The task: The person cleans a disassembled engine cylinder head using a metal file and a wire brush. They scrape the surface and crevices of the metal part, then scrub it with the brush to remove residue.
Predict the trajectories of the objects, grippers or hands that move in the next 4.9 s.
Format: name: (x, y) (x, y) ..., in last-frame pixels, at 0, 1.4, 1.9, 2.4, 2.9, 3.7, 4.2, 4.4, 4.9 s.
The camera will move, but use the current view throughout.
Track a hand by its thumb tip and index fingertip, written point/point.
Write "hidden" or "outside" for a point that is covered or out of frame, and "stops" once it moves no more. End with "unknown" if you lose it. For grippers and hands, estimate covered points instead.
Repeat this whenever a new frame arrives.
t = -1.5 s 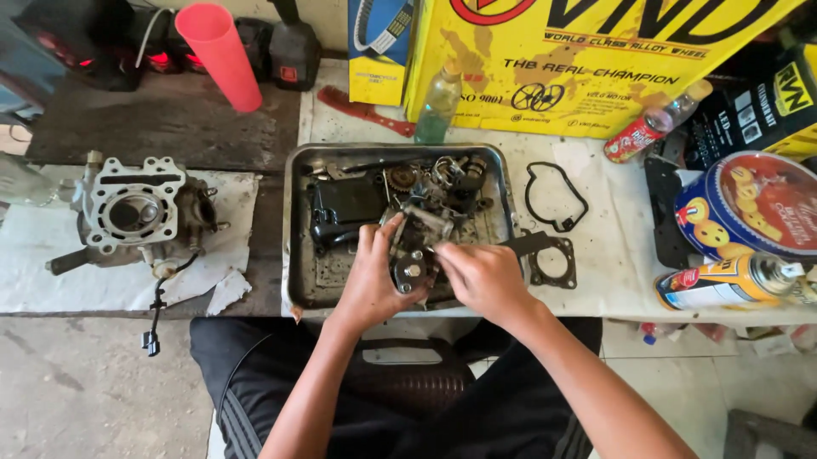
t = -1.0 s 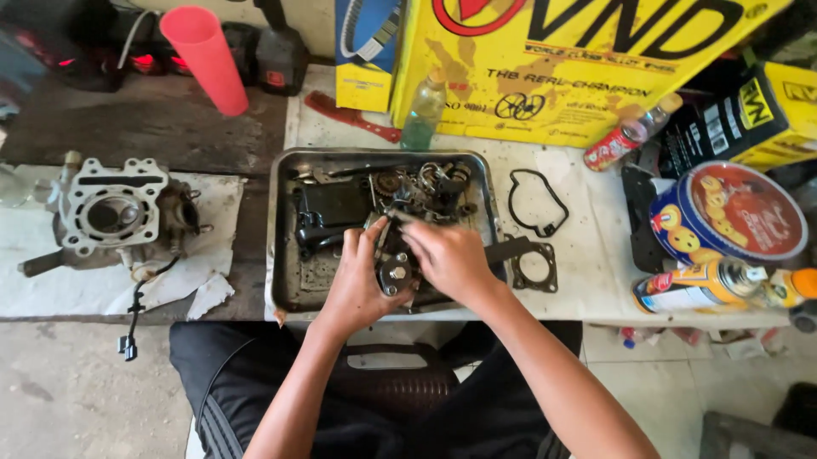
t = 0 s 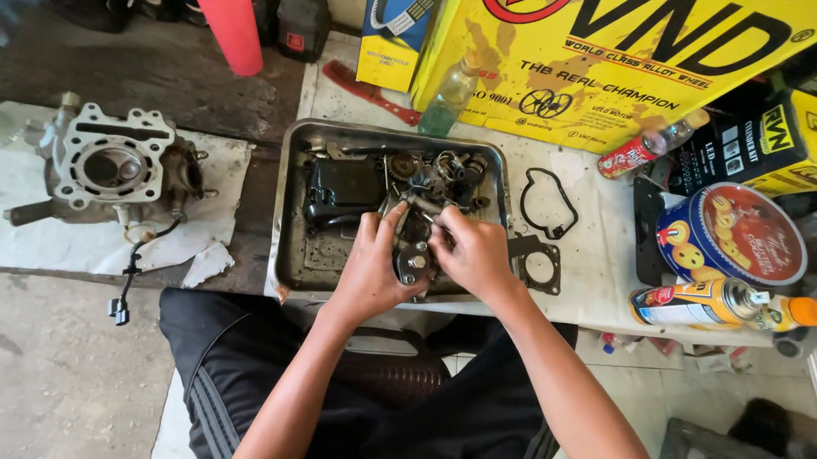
red-handled paintbrush: hidden hidden (454, 254) (454, 254) (448, 256) (509, 240) (497, 229) (513, 237) (486, 236)
thin metal file: (430, 221) (356, 145) (520, 233) hidden hidden hidden hidden hidden hidden
left hand: (424, 282)/(403, 203) (422, 284)/(399, 199) (420, 280)/(391, 205) (418, 276)/(393, 204) (417, 278)/(391, 208) (428, 278)/(398, 207) (422, 277)/(384, 208) (424, 279)/(387, 206) (434, 278)/(398, 206)
right hand: (429, 229)/(436, 226) (369, 142)/(360, 137) (524, 244)/(518, 236) (491, 281)/(493, 267) (456, 266)/(463, 241) (515, 235)/(518, 225) (487, 230)/(489, 220) (499, 233)/(500, 227) (495, 222)/(490, 220)

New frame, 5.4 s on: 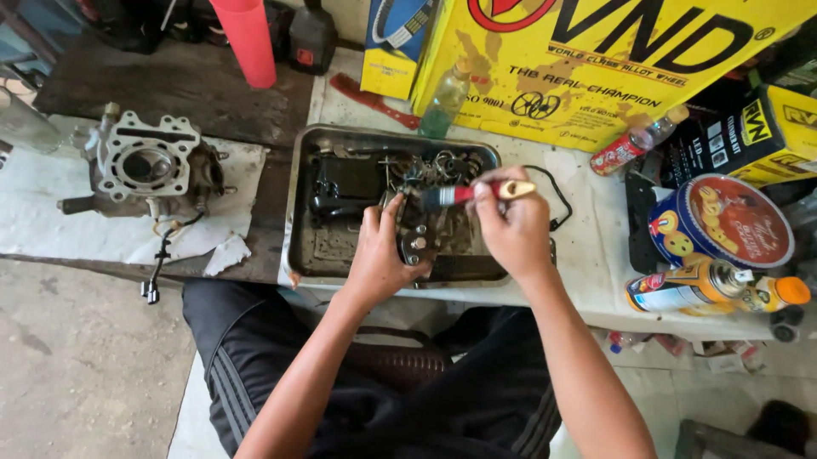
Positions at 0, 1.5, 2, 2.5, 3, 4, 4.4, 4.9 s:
metal engine cylinder block: (419, 227) (417, 233) (413, 233) (416, 232) (419, 230) (415, 229) (403, 233) (412, 235)
red-handled paintbrush: (470, 194) (484, 223) (486, 228) (494, 238) (486, 254) (444, 307) (419, 240) (432, 184)
left hand: (428, 266)/(401, 195) (429, 273)/(396, 205) (430, 266)/(394, 201) (428, 292)/(394, 197) (428, 290)/(398, 196) (419, 284)/(373, 198) (417, 282)/(367, 197) (418, 282)/(368, 193)
right hand: (481, 184)/(478, 185) (491, 210)/(486, 213) (493, 215)/(489, 218) (491, 234)/(491, 235) (445, 258)/(449, 247) (412, 297)/(427, 288) (403, 248)/(409, 232) (417, 201)/(424, 191)

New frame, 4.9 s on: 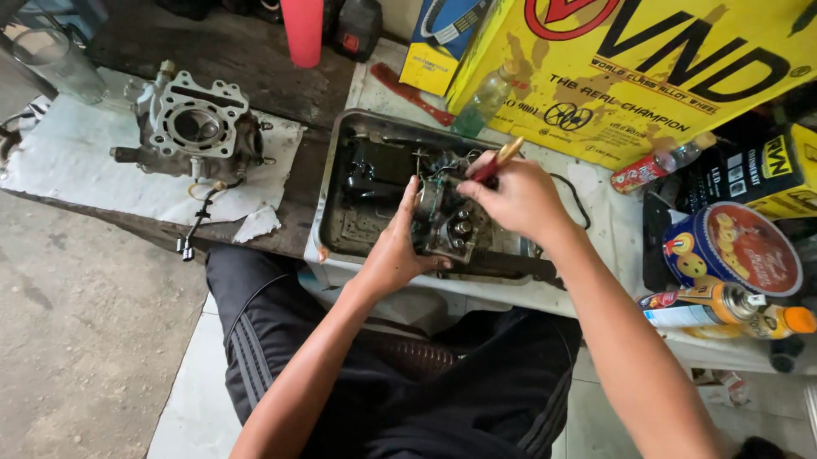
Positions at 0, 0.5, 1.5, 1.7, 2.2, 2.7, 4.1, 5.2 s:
metal engine cylinder block: (451, 219) (456, 221) (437, 216) (432, 213) (427, 216) (437, 222) (454, 202) (467, 201)
red-handled paintbrush: (486, 170) (539, 203) (535, 245) (543, 252) (540, 262) (514, 262) (520, 247) (482, 295)
left hand: (451, 266)/(413, 174) (458, 270)/(430, 175) (449, 234)/(409, 177) (436, 229)/(397, 173) (386, 217)/(374, 185) (398, 218)/(388, 186) (427, 210)/(415, 208) (423, 247)/(423, 196)
right hand: (464, 186)/(470, 178) (510, 205)/(513, 200) (517, 238)/(516, 230) (532, 246)/(528, 237) (531, 258)/(528, 249) (497, 259)/(495, 251) (506, 245)/(507, 234) (473, 291)/(474, 287)

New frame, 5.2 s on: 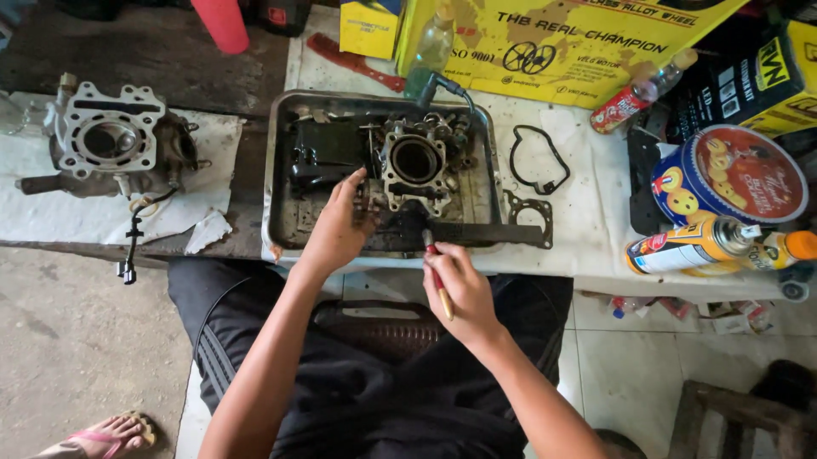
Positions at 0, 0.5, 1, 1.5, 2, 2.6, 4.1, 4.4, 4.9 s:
metal engine cylinder block: (414, 167) (415, 167) (414, 166) (420, 161) (417, 172) (412, 166) (403, 149) stops
red-handled paintbrush: (435, 268) (430, 261) (452, 229) (472, 201) (476, 175) (474, 155) (447, 115) (451, 118) (432, 121)
left hand: (374, 225)/(364, 170) (361, 223)/(370, 160) (374, 201)/(376, 157) (373, 202)/(374, 155) (391, 207)/(365, 166) (379, 181)/(354, 155) (358, 139)/(350, 138) stops
right hand: (426, 265)/(426, 261) (421, 263)/(420, 257) (453, 217)/(456, 198) (473, 188)/(469, 167) (478, 153)/(471, 141) (475, 135)/(463, 130) (440, 115)/(439, 109) (441, 122)/(440, 112) (417, 128)/(413, 120)

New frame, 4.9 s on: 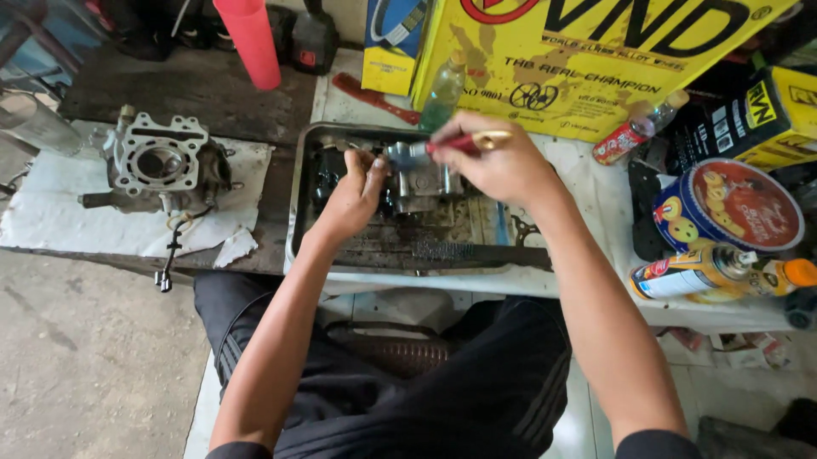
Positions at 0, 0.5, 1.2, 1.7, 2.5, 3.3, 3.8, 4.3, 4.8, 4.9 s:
red-handled paintbrush: (452, 147) (441, 158) (436, 143) (473, 137) (461, 175) (484, 163) (468, 164) (471, 171) (507, 177) (499, 188)
left hand: (381, 162)/(374, 162) (383, 158)/(374, 160) (385, 162)/(377, 164) (386, 160)/(377, 162) (387, 162)/(377, 164) (392, 167)/(377, 165) (401, 171)/(380, 169) stops
right hand: (438, 152)/(435, 145) (419, 175)/(409, 165) (420, 152)/(415, 144) (444, 146)/(450, 140) (432, 186)/(442, 173) (459, 171)/(465, 160) (450, 170)/(456, 167) (449, 183)/(452, 172) (479, 188)/(487, 186) (474, 205)/(473, 201)

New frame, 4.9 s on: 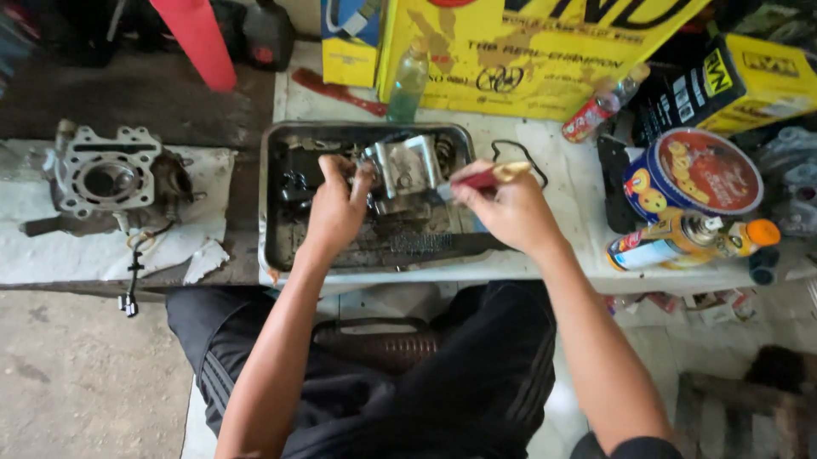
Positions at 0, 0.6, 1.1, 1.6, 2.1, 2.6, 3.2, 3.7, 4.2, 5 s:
metal engine cylinder block: (402, 172) (401, 177) (395, 183) (359, 181) (360, 194) (351, 194) (359, 209) (373, 205) (366, 208) (357, 218)
red-handled paintbrush: (475, 181) (480, 214) (483, 187) (476, 177) (464, 162) (452, 208) (456, 219) (447, 227) (444, 238) (440, 172)
left hand: (370, 171)/(350, 172) (365, 171)/(348, 172) (350, 174)/(341, 172) (309, 177)/(311, 175) (313, 192)/(316, 191) (302, 192)/(307, 194) (305, 216)/(314, 212) (350, 222)/(324, 226) (346, 223)/(314, 220) (330, 231)/(302, 223)
right hand: (451, 200)/(450, 197) (450, 193)/(455, 196) (454, 192)/(457, 186) (449, 192)/(448, 181) (428, 172)/(429, 165) (432, 199)/(433, 199) (428, 206)/(425, 202) (420, 216)/(422, 215) (420, 232)/(422, 227) (414, 170)/(417, 170)

